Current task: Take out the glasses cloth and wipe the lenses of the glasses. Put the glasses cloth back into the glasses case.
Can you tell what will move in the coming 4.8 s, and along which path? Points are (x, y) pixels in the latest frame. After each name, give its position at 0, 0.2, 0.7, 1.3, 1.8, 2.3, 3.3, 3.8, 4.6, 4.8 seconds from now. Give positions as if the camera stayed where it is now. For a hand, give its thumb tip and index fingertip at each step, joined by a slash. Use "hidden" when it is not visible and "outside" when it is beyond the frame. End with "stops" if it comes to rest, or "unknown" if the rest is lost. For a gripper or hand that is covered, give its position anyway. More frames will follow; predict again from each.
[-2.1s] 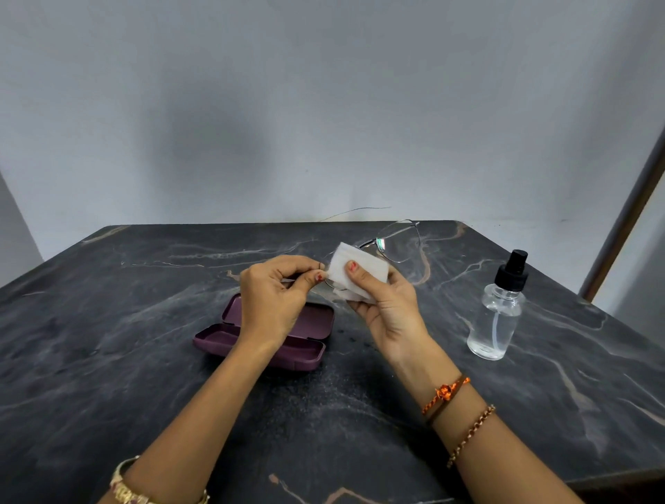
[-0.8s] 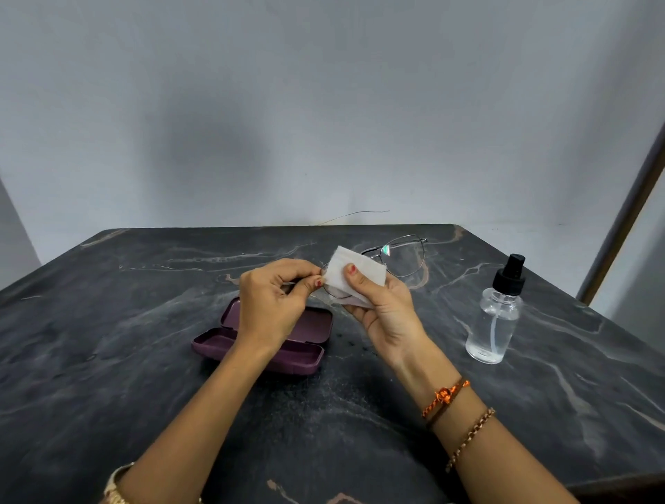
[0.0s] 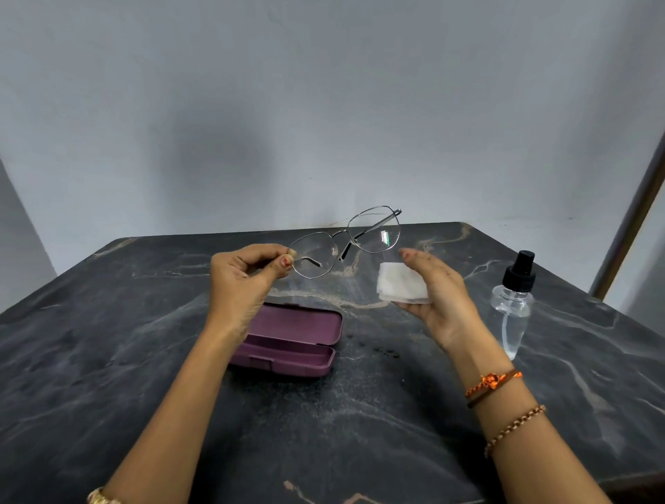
wire-frame glasses: (343, 240) (349, 254) (347, 255) (352, 263) (355, 266) (351, 266) (374, 293) (421, 362) (422, 369) (422, 368)
white cleaning cloth: (401, 283) (411, 280) (390, 313) (397, 322) stops
left hand: (296, 257)/(298, 249) (301, 264)/(302, 260) (300, 263)/(301, 259) (304, 267)/(308, 264) (305, 266)/(308, 257) (302, 263)/(302, 252) (323, 285)/(321, 274) (405, 409)/(381, 339) stops
right hand: (400, 257)/(398, 251) (408, 253)/(403, 251) (390, 303)/(384, 281) (422, 254)/(411, 249) (410, 250)/(400, 247) (405, 252)/(397, 249) (429, 277)/(421, 285) (470, 328)/(464, 343) (471, 336)/(465, 353) (471, 336)/(466, 348)

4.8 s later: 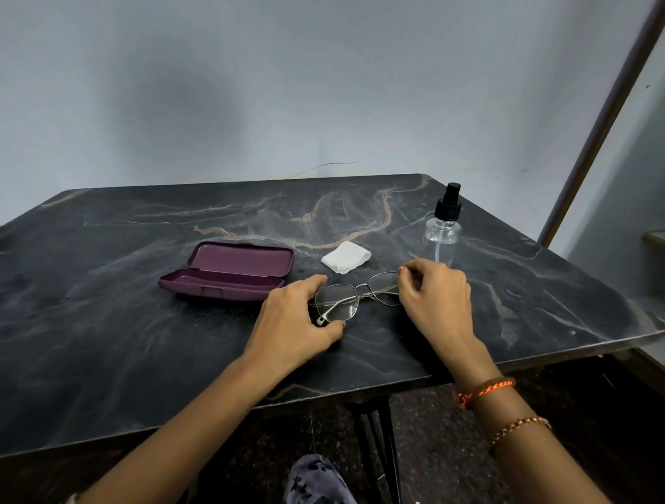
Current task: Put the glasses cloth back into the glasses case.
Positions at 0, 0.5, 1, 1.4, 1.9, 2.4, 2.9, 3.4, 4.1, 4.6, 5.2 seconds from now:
white cleaning cloth: (346, 258) (346, 258) (343, 258) (345, 256) (287, 203) (230, 221) (225, 266) (225, 281) (222, 276) (223, 282) (222, 283)
left hand: (345, 322)/(328, 271) (321, 244)/(316, 218) (311, 226)/(309, 216) (310, 231)/(309, 221) (277, 194)/(279, 197) (196, 200)/(191, 200) (187, 258)/(186, 240) (189, 283)/(189, 270) (185, 274)/(184, 271) (191, 288)/(185, 280) (206, 287)/(186, 283)
right hand: (406, 262)/(403, 276) (377, 223)/(365, 223) (351, 250)/(333, 239) (351, 242)/(335, 239) (291, 197)/(287, 185) (249, 234)/(249, 234) (257, 268)/(259, 261) (258, 279)/(263, 271) (258, 257)/(263, 266) (261, 278)/(262, 270) (252, 272)/(261, 265)

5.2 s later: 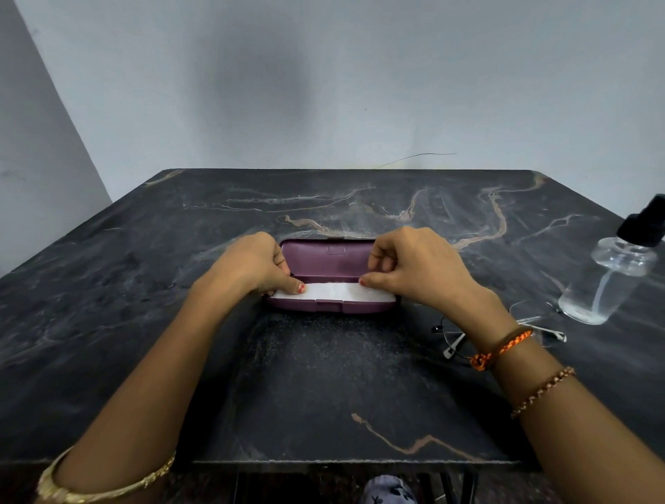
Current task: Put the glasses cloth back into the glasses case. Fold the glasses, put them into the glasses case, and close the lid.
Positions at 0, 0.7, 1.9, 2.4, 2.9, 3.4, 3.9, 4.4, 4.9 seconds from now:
wire-frame glasses: (497, 330) (497, 330) (495, 311) (389, 251) (340, 256) (339, 275) (339, 282) stops
left hand: (308, 289)/(289, 284) (353, 238)/(355, 238) (427, 313)/(440, 307) (328, 247)/(330, 247) (290, 252)/(291, 254) (288, 270)/(288, 271) (288, 279)/(289, 280) (300, 286)/(294, 278) (310, 320)/(292, 246)
right hand: (360, 279)/(372, 272) (427, 229)/(408, 219) (567, 301)/(536, 293) (448, 245)/(433, 240) (388, 241)/(379, 244) (384, 254)/(376, 260) (385, 259)/(380, 268) (379, 263)/(376, 265) (381, 269)/(381, 264)

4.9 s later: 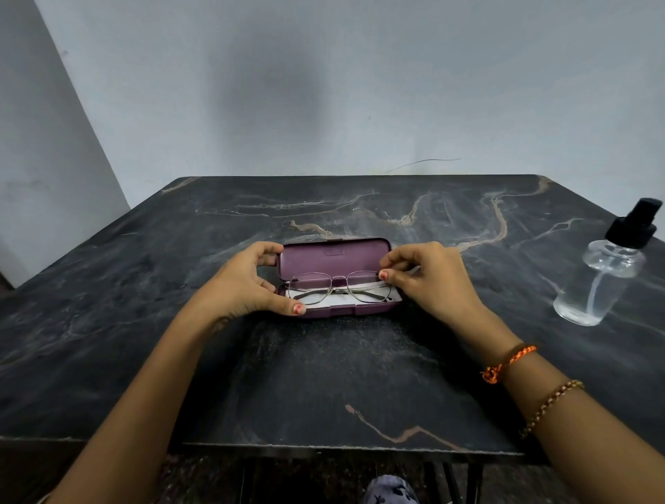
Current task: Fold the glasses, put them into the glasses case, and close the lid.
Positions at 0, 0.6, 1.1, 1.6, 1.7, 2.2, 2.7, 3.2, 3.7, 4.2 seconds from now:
purple glasses case: (337, 279) (341, 279) (340, 279) (342, 279) (341, 279) (342, 279) (342, 288) (341, 290) (340, 292) (352, 285)
left hand: (309, 318)/(294, 249) (304, 307)/(291, 240) (303, 306)/(288, 236) (305, 308)/(290, 236) (306, 310)/(291, 234) (306, 310)/(305, 242) (308, 309)/(314, 266) (316, 303)/(318, 271) (320, 302)/(316, 277) (325, 299)/(324, 268)
right hand: (378, 271)/(378, 266) (393, 256)/(393, 256) (382, 272)/(383, 278) (375, 288)/(385, 233) (377, 320)/(381, 233) (376, 310)/(387, 252) (376, 310)/(387, 278) (364, 309)/(356, 276) (362, 298)/(359, 278) (371, 291)/(365, 270)

